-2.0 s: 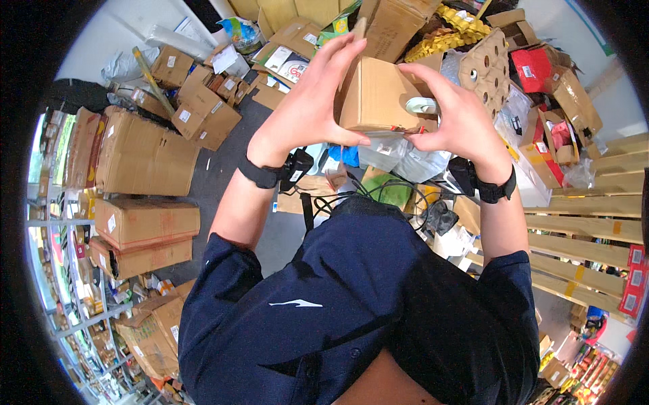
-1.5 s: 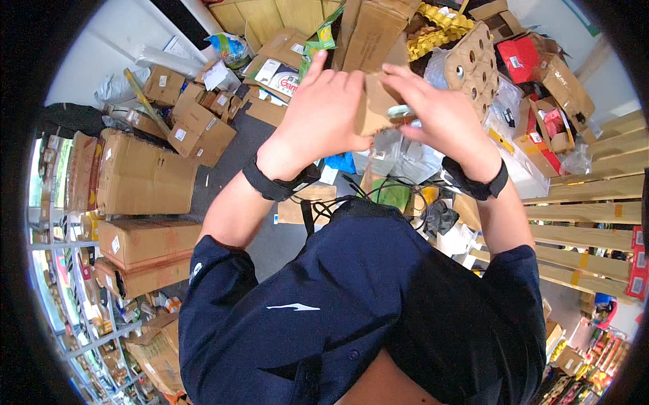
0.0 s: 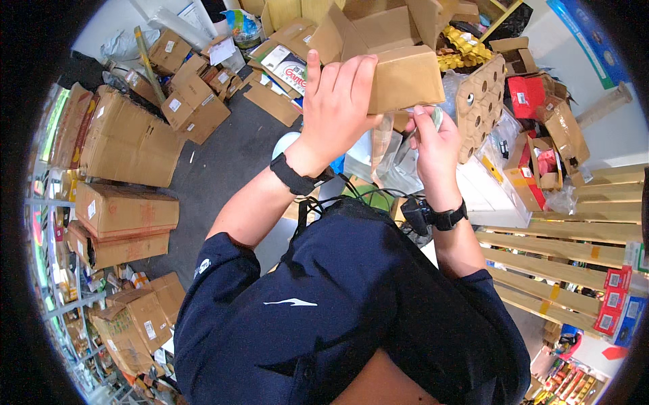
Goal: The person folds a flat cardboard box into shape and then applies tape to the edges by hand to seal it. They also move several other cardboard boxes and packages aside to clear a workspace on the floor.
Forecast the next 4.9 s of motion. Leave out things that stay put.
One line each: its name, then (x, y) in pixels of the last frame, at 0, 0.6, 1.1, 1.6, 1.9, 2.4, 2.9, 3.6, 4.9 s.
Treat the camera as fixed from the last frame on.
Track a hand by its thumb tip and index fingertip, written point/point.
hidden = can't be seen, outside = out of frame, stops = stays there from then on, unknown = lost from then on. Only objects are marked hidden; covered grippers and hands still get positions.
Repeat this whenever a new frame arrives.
small brown cardboard box with white label: (383, 59) (395, 89) (398, 106) (370, 91) (325, 66) (336, 74) (371, 87) (322, 82) (338, 94)
small pale green box cutter: (437, 117) (453, 131) (460, 139) (481, 144) (444, 146) (393, 124) (406, 132) (470, 151) (426, 116)
long strip of red printed packing tape: (382, 140) (411, 129) (406, 124) (410, 114) (395, 125) (366, 149) (377, 136) (392, 106) (388, 129)
left hand: (374, 110)/(375, 58) (388, 142)/(363, 81) (374, 133)/(346, 87) (318, 98)/(309, 80) (343, 116)/(302, 69) (355, 127)/(326, 79) (367, 136)/(329, 83) (267, 98)/(259, 80) (310, 125)/(285, 89)
right hand: (417, 109)/(412, 113) (423, 127)/(422, 132) (429, 135)/(428, 141) (464, 137)/(459, 142) (420, 137)/(418, 139) (370, 118)/(371, 128) (379, 128)/(379, 131) (455, 151)/(456, 153) (406, 120)/(411, 109)

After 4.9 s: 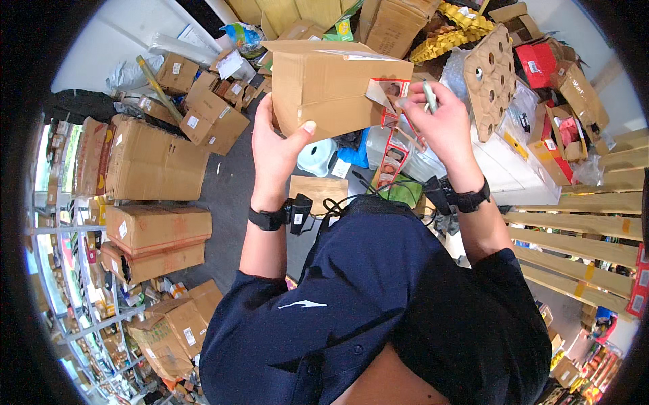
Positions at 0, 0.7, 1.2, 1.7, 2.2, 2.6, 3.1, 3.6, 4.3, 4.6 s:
small brown cardboard box with white label: (335, 89) (344, 94) (358, 95) (355, 99) (321, 99) (293, 118) (321, 143) (306, 213) (273, 228) (218, 236)
small pale green box cutter: (430, 97) (409, 107) (425, 107) (417, 117) (428, 117) (453, 123) (456, 141) (455, 149) (291, 188) (222, 211)
long strip of red printed packing tape: (393, 116) (396, 114) (406, 124) (399, 130) (393, 116) (407, 124) (418, 144) (430, 176) (282, 227) (225, 241)
left hand: (311, 123)/(283, 93) (345, 138)/(305, 104) (342, 147)/(304, 105) (336, 153)/(300, 105) (277, 137)/(258, 101) (228, 139)/(242, 120) (250, 173)/(278, 153) (258, 240)/(271, 222) (230, 260)/(244, 249) (243, 271)/(192, 236)
right hand: (409, 104)/(413, 92) (387, 107)/(398, 95) (401, 112)/(413, 95) (394, 125)/(405, 117) (412, 124)/(415, 123) (433, 128)/(438, 131) (440, 145)/(432, 141) (455, 151)/(443, 153) (279, 187)/(274, 200) (216, 209)/(219, 222)

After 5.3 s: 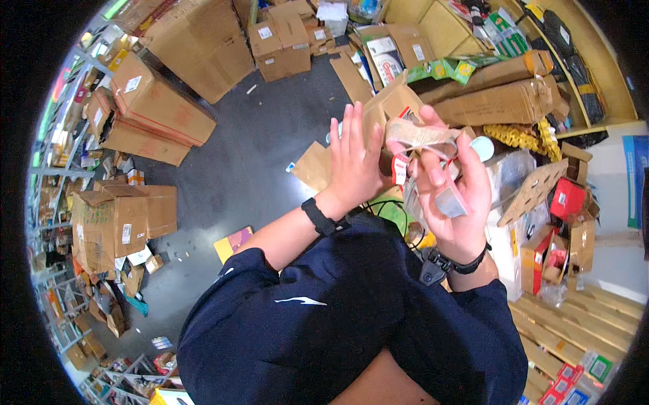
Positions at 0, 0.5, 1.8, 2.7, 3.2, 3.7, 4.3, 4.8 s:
small brown cardboard box with white label: (390, 122) (440, 107) (294, 149) (277, 106) (360, 81) (394, 89) (378, 94) (381, 92)
small pale green box cutter: (481, 149) (514, 150) (463, 138) (572, 137) (630, 187) (613, 121) (588, 68) (565, 83)
long strip of red printed packing tape: (421, 152) (525, 179) (437, 149) (496, 94) (571, 171) (581, 124) (559, 78) (546, 100)
short piece of red printed packing tape: (409, 114) (446, 113) (285, 132) (276, 91) (359, 63) (394, 73) (373, 79) (377, 77)
left hand: (401, 168)/(380, 120) (434, 135)/(422, 96) (262, 139)/(263, 120) (254, 93)/(258, 82) (340, 60)/(344, 52) (376, 66)/(378, 58) (352, 80)/(355, 68) (358, 74)/(360, 64)
right hand: (467, 131)/(424, 113) (495, 146)/(490, 152) (454, 131)/(457, 137) (562, 121)/(569, 129) (626, 169)/(629, 179) (614, 95)/(615, 98) (582, 61)/(587, 65) (561, 78)/(566, 84)

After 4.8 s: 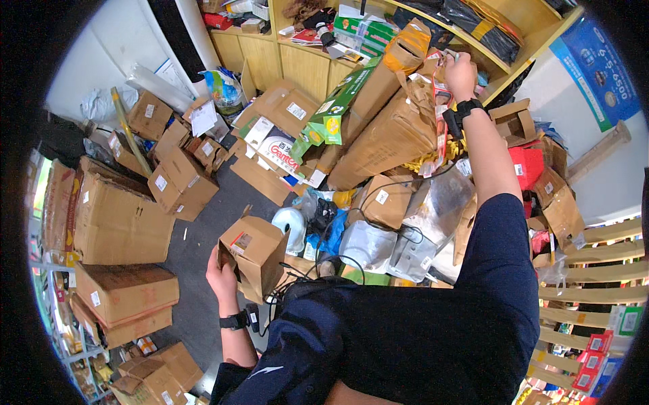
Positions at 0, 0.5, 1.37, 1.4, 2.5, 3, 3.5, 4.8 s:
small brown cardboard box with white label: (253, 255) (250, 264) (257, 246) (257, 246) (250, 258) (246, 258) (231, 220) (174, 248)
small pale green box cutter: (455, 57) (426, 63) hidden hidden (428, 93) (421, 98) (391, 173) (222, 277)
long strip of red printed packing tape: (441, 106) (431, 118) (433, 110) (435, 111) (428, 80) (425, 81) (418, 86) (418, 86)
short piece of red printed packing tape: (241, 243) (239, 253) (249, 234) (249, 234) (242, 248) (239, 248) (223, 212) (177, 236)
left hand: (224, 258)/(219, 244) (223, 272)/(217, 257) (228, 253)/(226, 234) (229, 253)/(226, 235) (224, 264)/(219, 252) (221, 263)/(217, 251) (201, 231)/(193, 214) (170, 264)/(152, 265)
right hand: (446, 54)/(458, 56) (431, 68)/(432, 64) (437, 120)/(428, 107) (437, 120)/(429, 108) (425, 96)/(427, 89) (426, 104)/(419, 92) (372, 173)/(378, 171) (224, 267)/(206, 271)

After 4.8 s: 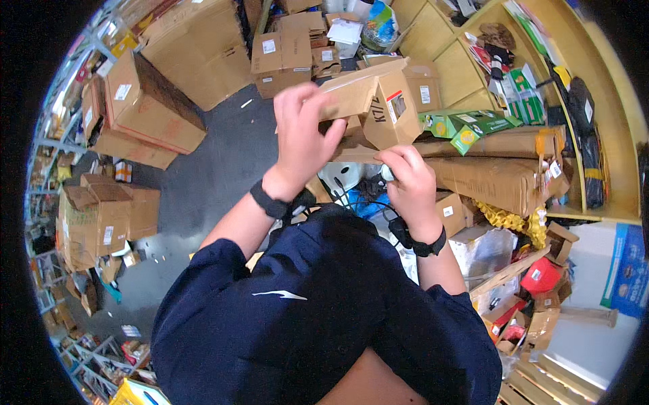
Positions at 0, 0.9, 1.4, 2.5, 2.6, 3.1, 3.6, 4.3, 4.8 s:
small brown cardboard box with white label: (370, 109) (418, 142) (409, 137) (406, 123) (407, 122) (415, 129) (416, 129) (411, 128) (384, 121)
small pale green box cutter: (387, 173) (468, 211) (459, 196) (462, 174) (463, 174) (466, 173) (465, 172) (553, 188) (522, 180)
short piece of red printed packing tape: (396, 105) (440, 144) (448, 147) (449, 142) (450, 141) (457, 152) (457, 152) (551, 179) hidden
left hand: (337, 115)/(331, 97) (422, 173)/(412, 153) (425, 176)/(416, 155) (419, 164)/(411, 132) (419, 166)/(412, 132) (421, 174)/(417, 139) (417, 171)/(414, 145) (388, 147)/(385, 132) (365, 144)/(354, 128)
right hand: (394, 167)/(381, 156) (455, 194)/(470, 182) (456, 182)/(465, 170) (447, 166)/(459, 158) (448, 164)/(460, 158) (455, 165)/(462, 162) (449, 170)/(455, 162) (554, 185)/(557, 184) (528, 164)/(530, 170)

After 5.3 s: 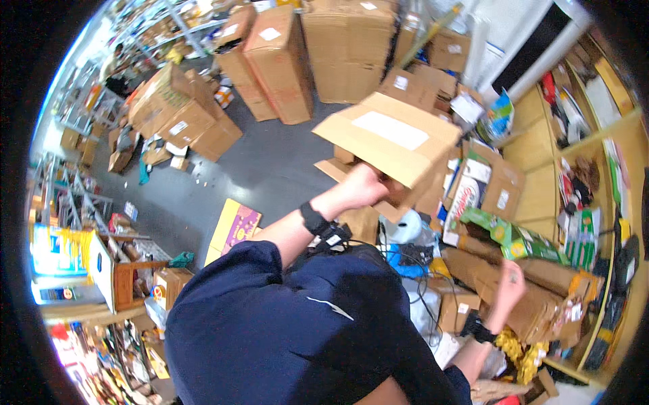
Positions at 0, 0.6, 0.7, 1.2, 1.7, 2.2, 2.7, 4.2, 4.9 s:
small brown cardboard box with white label: (390, 147) (292, 117) (270, 115) (314, 110) (329, 97) (320, 120) (325, 154) (307, 145) (309, 128)
small pale green box cutter: (513, 276) (371, 146) (345, 137) (380, 153) (390, 171) hidden hidden (406, 162) hidden
left hand: (396, 188)/(404, 171) (276, 159)/(285, 137) (267, 159)/(268, 135) (291, 146)/(297, 146) (289, 152)/(292, 121) (275, 178)/(280, 161) (275, 187)/(287, 180) (302, 157)/(304, 144) (266, 135)/(224, 94)
right hand: (508, 264)/(508, 261) (351, 148)/(365, 140) (324, 134)/(339, 128) (361, 145)/(379, 144) (375, 170)/(379, 158) (390, 147)/(375, 147) (399, 162)/(376, 145) (373, 166)/(399, 150) (366, 172)/(379, 143)

